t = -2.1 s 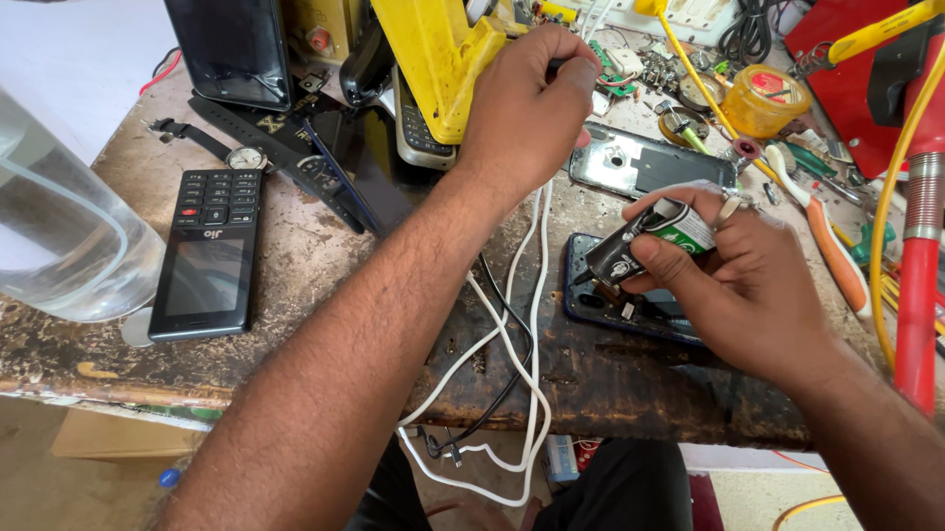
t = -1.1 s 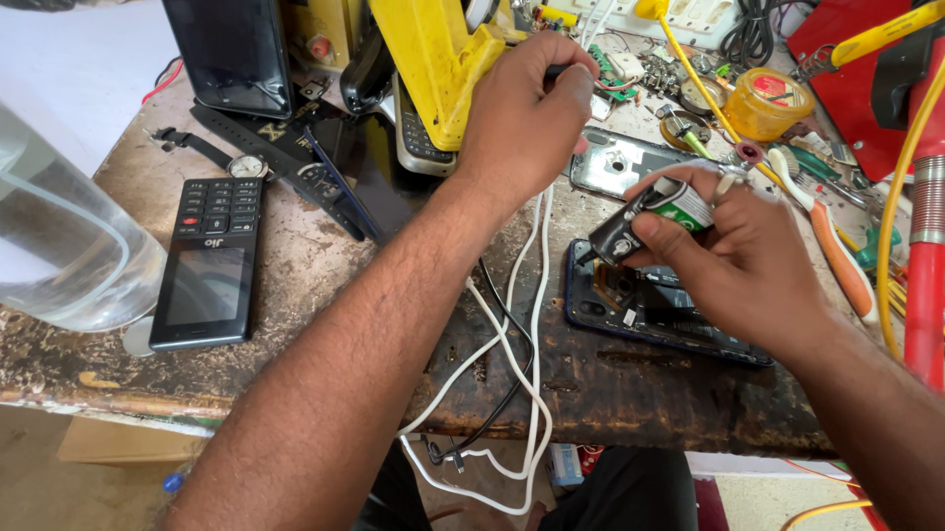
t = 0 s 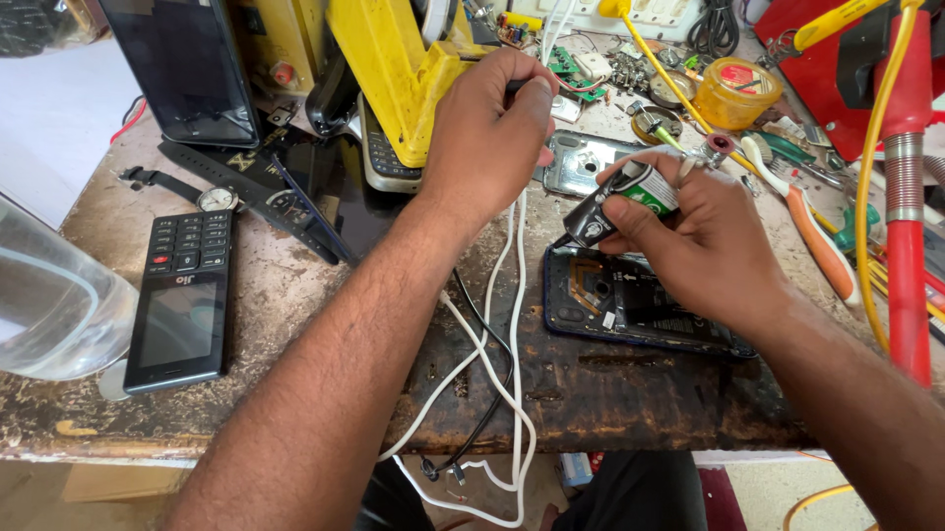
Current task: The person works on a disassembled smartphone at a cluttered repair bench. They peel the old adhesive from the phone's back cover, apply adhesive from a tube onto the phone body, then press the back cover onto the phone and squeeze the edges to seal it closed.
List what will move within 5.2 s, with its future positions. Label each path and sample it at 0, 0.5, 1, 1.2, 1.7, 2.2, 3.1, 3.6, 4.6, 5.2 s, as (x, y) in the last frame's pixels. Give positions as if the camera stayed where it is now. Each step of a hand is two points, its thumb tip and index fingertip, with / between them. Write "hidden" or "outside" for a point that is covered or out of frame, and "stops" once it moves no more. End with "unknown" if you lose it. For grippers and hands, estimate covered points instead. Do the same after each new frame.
black and green adhesive tube: (622, 201) (638, 195) (625, 197) (625, 199) (644, 199) (672, 201) (720, 213) (749, 221) (797, 239) (820, 250)
small black tube cap: (515, 87) (516, 87) (518, 88) (519, 90) (519, 90) (519, 93) (520, 96) (517, 98) (509, 106) (504, 108)
left hand: (540, 87)/(553, 91) (538, 88)/(552, 90) (539, 90)/(553, 91) (542, 90)/(553, 91) (544, 92)/(553, 95) (543, 94)/(554, 97) (544, 99)/(555, 102) (541, 102)/(553, 106) (533, 113)/(546, 114) (530, 112)/(539, 115)
right hand: (611, 209)/(608, 189) (627, 199)/(618, 182) (618, 203)/(611, 186) (616, 204)/(610, 185) (634, 204)/(628, 186) (660, 206)/(653, 194) (706, 216)/(699, 202) (736, 223)/(725, 212) (782, 243)/(775, 232) (808, 255)/(804, 234)

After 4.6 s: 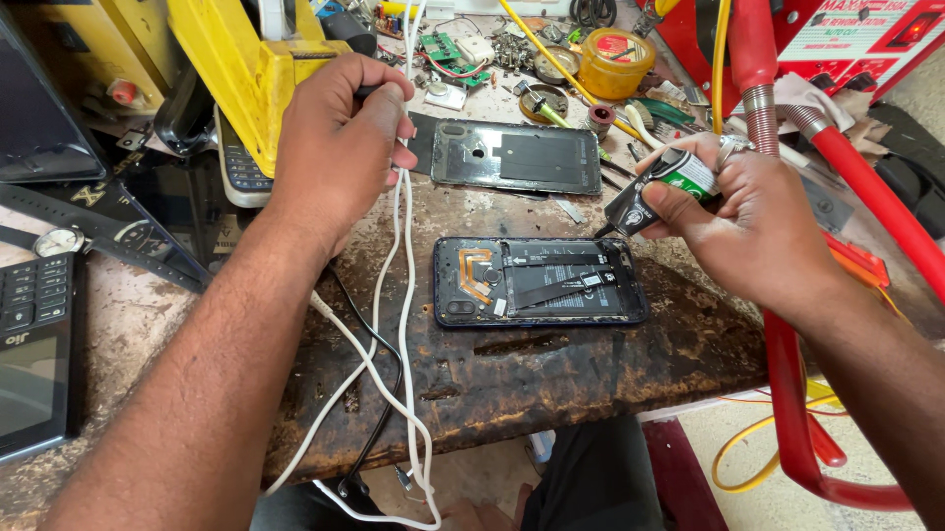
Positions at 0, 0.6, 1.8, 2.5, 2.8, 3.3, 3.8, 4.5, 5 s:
black and green adhesive tube: (661, 189) (681, 197) (712, 240) (707, 238) (717, 263) (725, 288) (722, 295) (683, 294) (661, 290)
right hand: (647, 195)/(644, 186) (671, 203)/(668, 184) (698, 250)/(705, 223) (695, 244)/(694, 219) (706, 272)/(702, 241) (717, 296)/(715, 267) (713, 306)/(705, 274) (677, 307)/(674, 276) (655, 301)/(653, 270)

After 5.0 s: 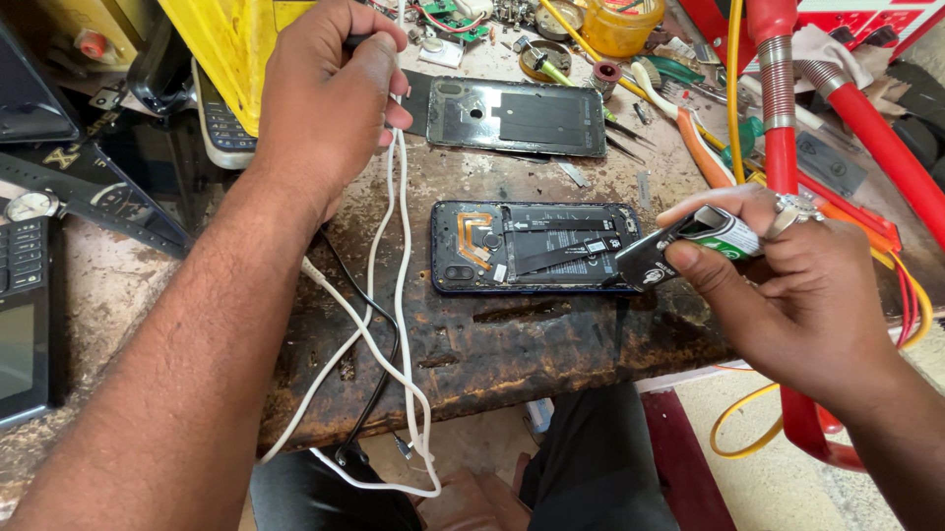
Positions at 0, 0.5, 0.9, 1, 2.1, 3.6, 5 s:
black and green adhesive tube: (684, 243) (660, 242) (639, 238) (638, 236) (580, 232) (486, 211) (643, 2)
small black tube cap: (357, 41) (355, 40) (355, 37) (356, 36) (356, 29) hidden (493, 1)
left hand: (385, 43)/(400, 47) (382, 43)/(400, 47) (381, 39)/(398, 43) (380, 40)/(397, 41) (377, 29)/(395, 30) (359, 10)/(384, 19) (496, 5)/outside
right hand: (678, 255)/(676, 223) (655, 251)/(654, 224) (634, 245)/(630, 217) (632, 244)/(628, 216) (572, 240)/(569, 211) (474, 226)/(482, 204) (636, 8)/outside

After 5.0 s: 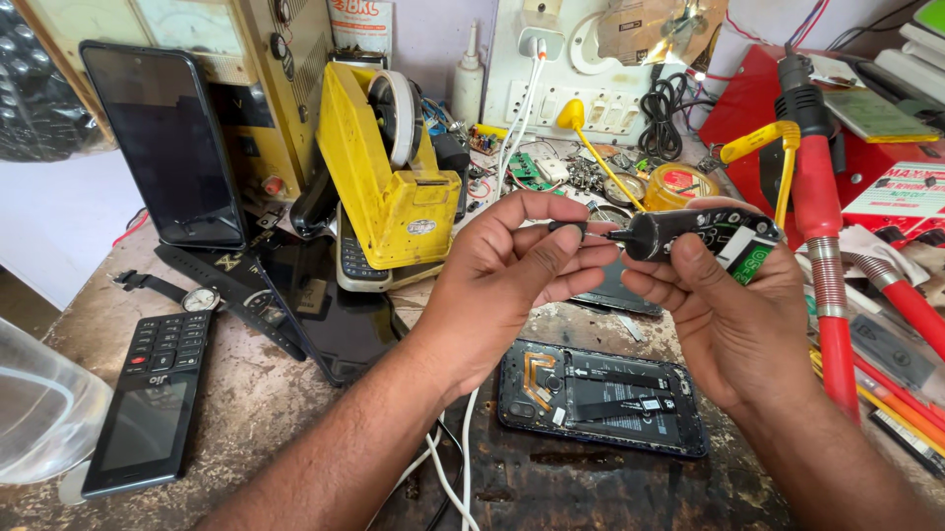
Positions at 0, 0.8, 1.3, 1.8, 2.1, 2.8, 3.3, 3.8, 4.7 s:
black and green adhesive tube: (698, 236) (695, 239) (696, 238) (694, 243) (695, 241) (696, 238) (696, 248) (689, 256) (667, 258)
small black tube cap: (567, 227) (562, 229) (560, 227) (558, 234) (558, 233) (560, 231) (555, 235) (580, 248) (576, 254)
left hand: (569, 233)/(585, 218) (565, 235)/(576, 219) (563, 233)/(577, 217) (562, 243)/(572, 222) (560, 241)/(573, 221) (562, 242)/(574, 221) (559, 244)/(569, 224) (580, 262)/(596, 239) (564, 245)/(571, 254)
right hand: (692, 241)/(692, 211) (685, 245)/(688, 215) (685, 244)/(689, 212) (678, 250)/(693, 213) (680, 250)/(696, 213) (680, 244)/(694, 209) (672, 258)/(698, 219) (662, 267)/(690, 225) (642, 271)/(662, 231)

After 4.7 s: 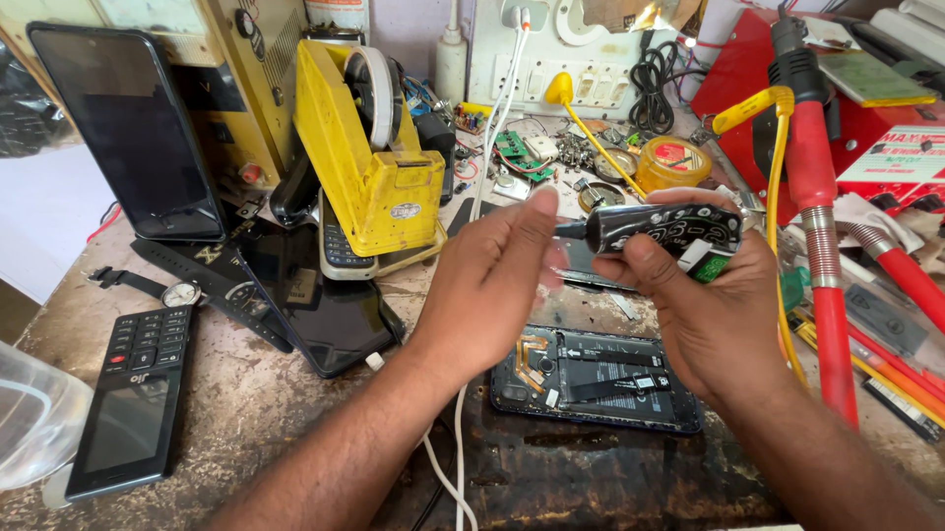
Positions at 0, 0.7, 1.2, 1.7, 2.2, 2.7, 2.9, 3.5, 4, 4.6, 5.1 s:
black and green adhesive tube: (661, 230) (655, 238) (656, 244) (604, 203) (562, 156) stops
phone back cover, blue outside and black inside: (582, 265) (582, 265) (582, 265) (582, 265) (554, 249) (549, 243) (571, 221) (598, 223) (612, 238) (635, 234) (639, 185)
left hand: (556, 221)/(564, 231) (564, 234)/(556, 260) (573, 238)/(564, 237) (521, 203)/(500, 159) (481, 244)/(485, 236) (484, 246)/(480, 220) (504, 199)/(484, 157) (518, 207)/(524, 189) (526, 218)/(522, 197) (552, 206)/(546, 179) (543, 176)/(527, 191)
right hand: (637, 246)/(656, 203) (633, 254)/(649, 212) (639, 253)/(641, 216) (597, 233)/(601, 207) (579, 158)/(579, 140) (560, 290)/(567, 206) (583, 271)/(585, 171) (607, 269)/(615, 169) (613, 289)/(622, 180) (635, 289)/(647, 172) (627, 251)/(670, 134)

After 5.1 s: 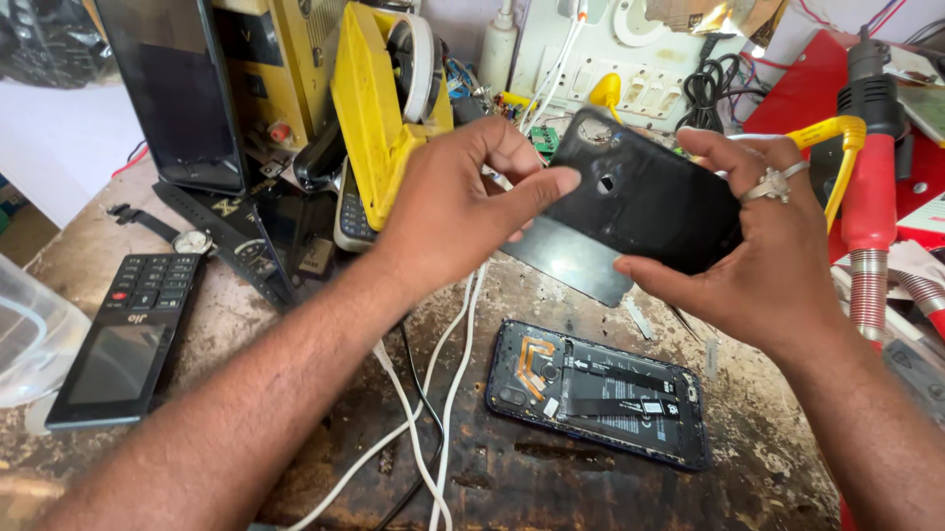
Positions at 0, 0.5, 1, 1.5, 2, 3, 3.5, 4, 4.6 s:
phone back cover, blue outside and black inside: (645, 193) (636, 170) (603, 212) (573, 209) (583, 364) (570, 399) (571, 385) (567, 386) (598, 201)
smartphone body with exposed battery: (598, 395) (598, 395) (598, 395) (598, 395) (598, 395) (598, 395) (598, 395) (573, 396) (599, 212)
left hand: (543, 171)/(524, 185) (542, 176)/(553, 132) (535, 165)/(553, 142) (524, 159)/(522, 115) (494, 147)/(508, 166) (488, 379)/(495, 306) (481, 374)/(487, 307) (480, 376)/(485, 308) (556, 191)/(575, 200)
right hand: (625, 267)/(692, 141) (620, 236)/(696, 145) (632, 281)/(619, 203) (622, 281)/(597, 205) (581, 428)/(545, 317) (521, 342)/(522, 315) (591, 459)/(588, 340) (590, 459)/(605, 386) (564, 300)/(659, 194)

